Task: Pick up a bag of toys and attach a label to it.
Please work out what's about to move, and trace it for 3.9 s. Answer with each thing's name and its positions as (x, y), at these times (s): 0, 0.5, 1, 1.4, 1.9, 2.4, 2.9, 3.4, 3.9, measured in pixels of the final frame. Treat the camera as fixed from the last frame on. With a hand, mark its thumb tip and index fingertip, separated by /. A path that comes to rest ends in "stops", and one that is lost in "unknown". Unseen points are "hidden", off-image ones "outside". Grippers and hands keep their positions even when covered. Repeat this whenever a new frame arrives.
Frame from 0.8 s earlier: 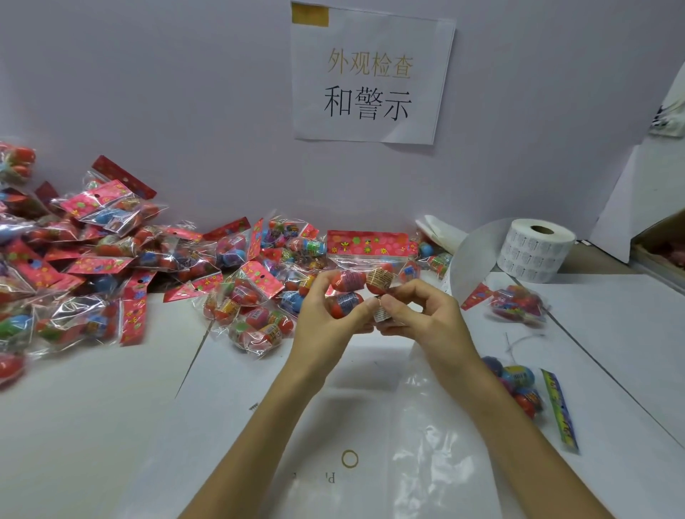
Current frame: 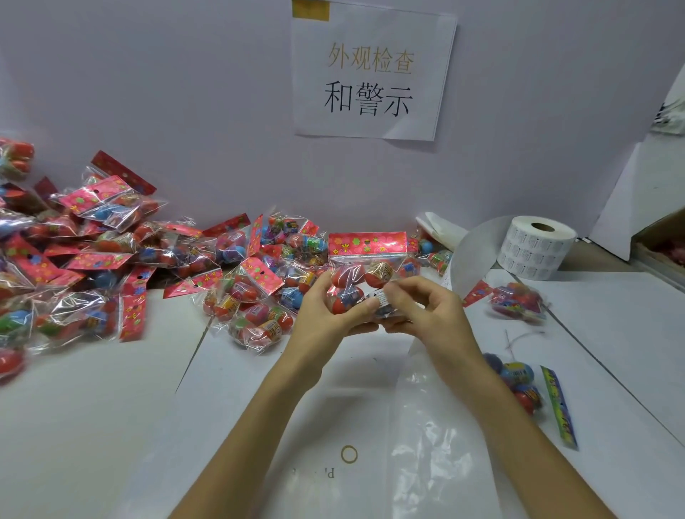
clear bag of toy eggs with red header: (366, 277) (364, 280) (364, 278) (370, 272) (347, 274) (363, 289) (381, 295) (385, 319) (386, 325)
left hand: (382, 300)/(361, 269) (373, 299)/(353, 270) (373, 297)/(355, 270) (371, 291)/(336, 257) (350, 288)/(347, 274) (355, 281)/(358, 286) (352, 269)/(373, 293) (362, 295)/(350, 275) (346, 271)/(352, 272)
right hand: (390, 283)/(383, 283) (386, 290)/(383, 281) (386, 300)/(384, 279) (393, 286)/(396, 279) (382, 295)/(385, 271) (379, 306)/(377, 289) (400, 287)/(399, 288) (421, 268)/(397, 264) (418, 286)/(406, 287)

